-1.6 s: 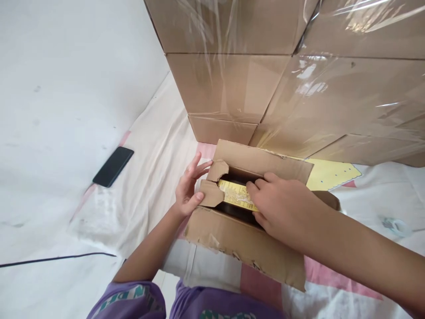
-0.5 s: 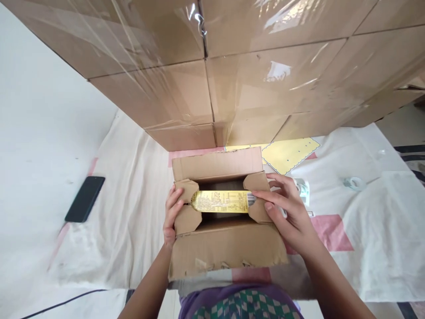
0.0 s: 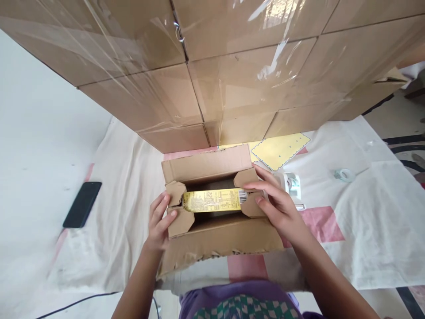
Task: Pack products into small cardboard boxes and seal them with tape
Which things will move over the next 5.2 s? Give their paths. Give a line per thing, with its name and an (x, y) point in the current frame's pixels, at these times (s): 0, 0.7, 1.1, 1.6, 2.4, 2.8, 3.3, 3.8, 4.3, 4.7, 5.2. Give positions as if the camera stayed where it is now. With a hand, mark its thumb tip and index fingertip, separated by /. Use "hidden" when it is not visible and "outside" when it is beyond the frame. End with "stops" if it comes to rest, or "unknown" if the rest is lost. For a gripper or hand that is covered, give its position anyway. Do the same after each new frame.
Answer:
small cardboard box with printed flap: (216, 211) (217, 201) (215, 196) (219, 201) (219, 201) (219, 201) (219, 201) (219, 201) (219, 201) (219, 201) (198, 205)
white tape dispenser: (292, 188) (292, 188) (292, 188) (292, 188) (298, 191) (299, 193) (298, 194) (297, 194) (290, 190) stops
strip of clear tape: hidden hidden hidden hidden hidden hidden hidden (304, 215) (307, 230) (237, 258) (184, 217)
left hand: (183, 232)/(179, 215) (194, 221)/(188, 200) (198, 216)/(195, 193) (294, 279)/(319, 279) (314, 211)/(300, 174) (314, 212)/(300, 175) (314, 215)/(300, 176) (313, 214)/(300, 176) (300, 232)/(299, 200) (232, 269)/(242, 274) (178, 220)/(179, 233)
right hand: (256, 196)/(246, 189) (269, 203)/(259, 201) (299, 194)/(298, 199) (299, 193)/(312, 206) (310, 208)/(308, 218) (304, 211)/(310, 230) (306, 213)/(310, 230) (303, 213)/(309, 230) (312, 233)/(314, 251) (257, 268)/(246, 266) (223, 197)/(217, 173)

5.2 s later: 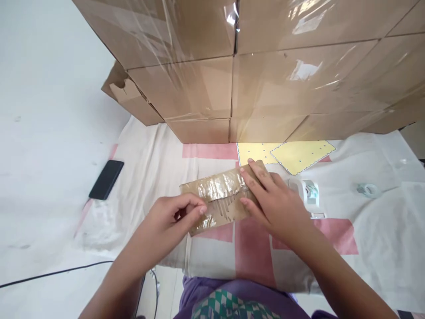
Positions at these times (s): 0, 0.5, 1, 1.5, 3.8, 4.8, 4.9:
small cardboard box with printed flap: (220, 197) (226, 199) (232, 200) (230, 196) (413, 143) stops
small plain cardboard box: (129, 93) (129, 93) (129, 93) (129, 93) (129, 93) (124, 90) (119, 94)
strip of clear tape: (210, 206) (227, 206) (240, 199) (242, 196) hidden hidden hidden
left hand: (205, 207)/(203, 219) (224, 208)/(221, 217) (239, 199)/(233, 207) (235, 196)/(234, 203) (150, 147)/(126, 141) (154, 119)/(121, 109) (151, 122)/(117, 112)
right hand: (244, 193)/(240, 169) (240, 201)/(234, 176) (247, 201)/(235, 175) (249, 199)/(235, 175) (315, 135)/(343, 112) (151, 118)/(152, 110) (148, 122)/(147, 115)

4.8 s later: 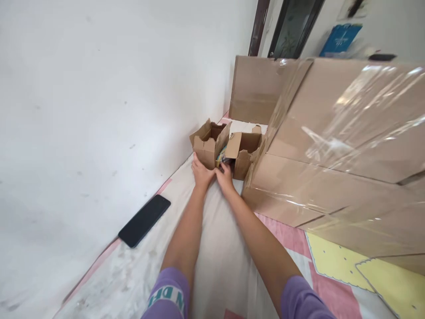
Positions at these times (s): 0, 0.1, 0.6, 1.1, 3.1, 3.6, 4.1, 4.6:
small plain cardboard box: (210, 144) (206, 146) (179, 223) outside outside outside outside outside
colorful snack packet: (221, 158) (220, 159) (212, 255) outside outside outside outside hidden
left hand: (215, 169)/(194, 153) (212, 172)/(190, 155) (173, 279)/(149, 243) outside/(285, 265) outside/(298, 274) outside/(301, 279) unknown
right hand: (216, 169)/(217, 161) (213, 173)/(213, 165) outside/(165, 297) outside outside outside unknown

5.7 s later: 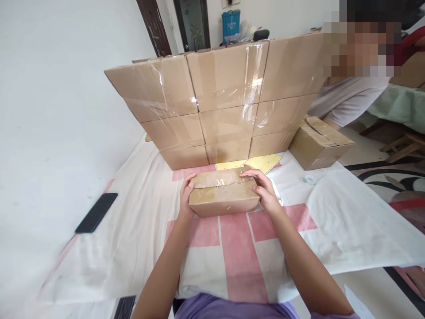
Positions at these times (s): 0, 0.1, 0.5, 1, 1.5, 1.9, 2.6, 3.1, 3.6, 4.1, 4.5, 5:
left hand: (192, 183)/(195, 176) (192, 183)/(194, 176) (183, 191)/(192, 183) (192, 201)/(196, 187) (208, 210)/(210, 191) (232, 233)/(244, 235) (275, 209)/(269, 187) (279, 210)/(272, 182) (276, 208)/(271, 182) (283, 209)/(271, 181) (278, 208)/(270, 182) (277, 207)/(269, 181)
right hand: (251, 187)/(245, 174) (250, 187)/(244, 173) (294, 171)/(288, 165) (277, 191)/(281, 199) (275, 195)/(288, 200) (275, 194)/(281, 201) (277, 192)/(282, 200) (281, 196)/(283, 205) (284, 198)/(285, 209) (288, 200)/(291, 222) (276, 199)/(273, 211) (279, 204)/(276, 211)

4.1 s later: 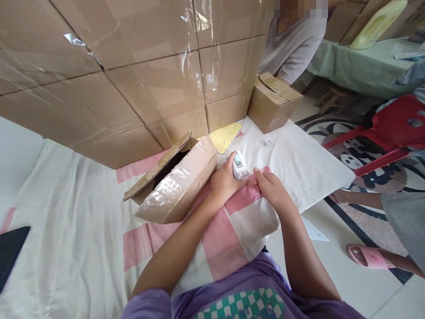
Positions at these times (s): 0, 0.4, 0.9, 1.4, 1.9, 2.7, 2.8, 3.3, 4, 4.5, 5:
strip of clear tape: hidden hidden hidden hidden hidden hidden hidden (245, 180) (219, 210) (169, 214) (135, 195)
left hand: (249, 178)/(235, 152) (245, 177)/(235, 153) (244, 177)/(233, 153) (244, 178)/(230, 152) (246, 177)/(230, 152) (246, 177)/(230, 152) (246, 177)/(230, 152) (245, 179)/(230, 152) (217, 210)/(219, 209) (164, 219)/(168, 219) (131, 199)/(132, 203)
right hand: (253, 168)/(258, 188) (242, 169)/(241, 183) (245, 175)/(243, 182) (246, 176)/(244, 186) (246, 177)/(244, 185) (247, 175)/(245, 185) (246, 176)/(245, 185) (244, 178)/(246, 186) (218, 213)/(221, 225) (196, 169)/(181, 151) (186, 178)/(184, 159)

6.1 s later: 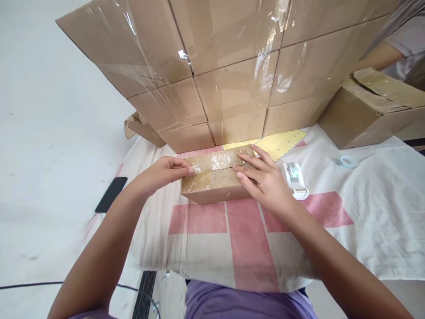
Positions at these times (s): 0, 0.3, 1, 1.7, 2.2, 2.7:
small plain cardboard box: (218, 175) (218, 174) (219, 174) (217, 173) (210, 182) outside
left hand: (198, 171)/(192, 178) (198, 170)/(192, 177) (200, 173)/(191, 177) (193, 168)/(186, 163) (193, 169)/(193, 166) (189, 170)/(192, 176)
right hand: (240, 173)/(232, 171) (240, 173)/(232, 170) (240, 173)/(232, 168) (238, 178)/(231, 165) (240, 210)/(237, 163) unknown

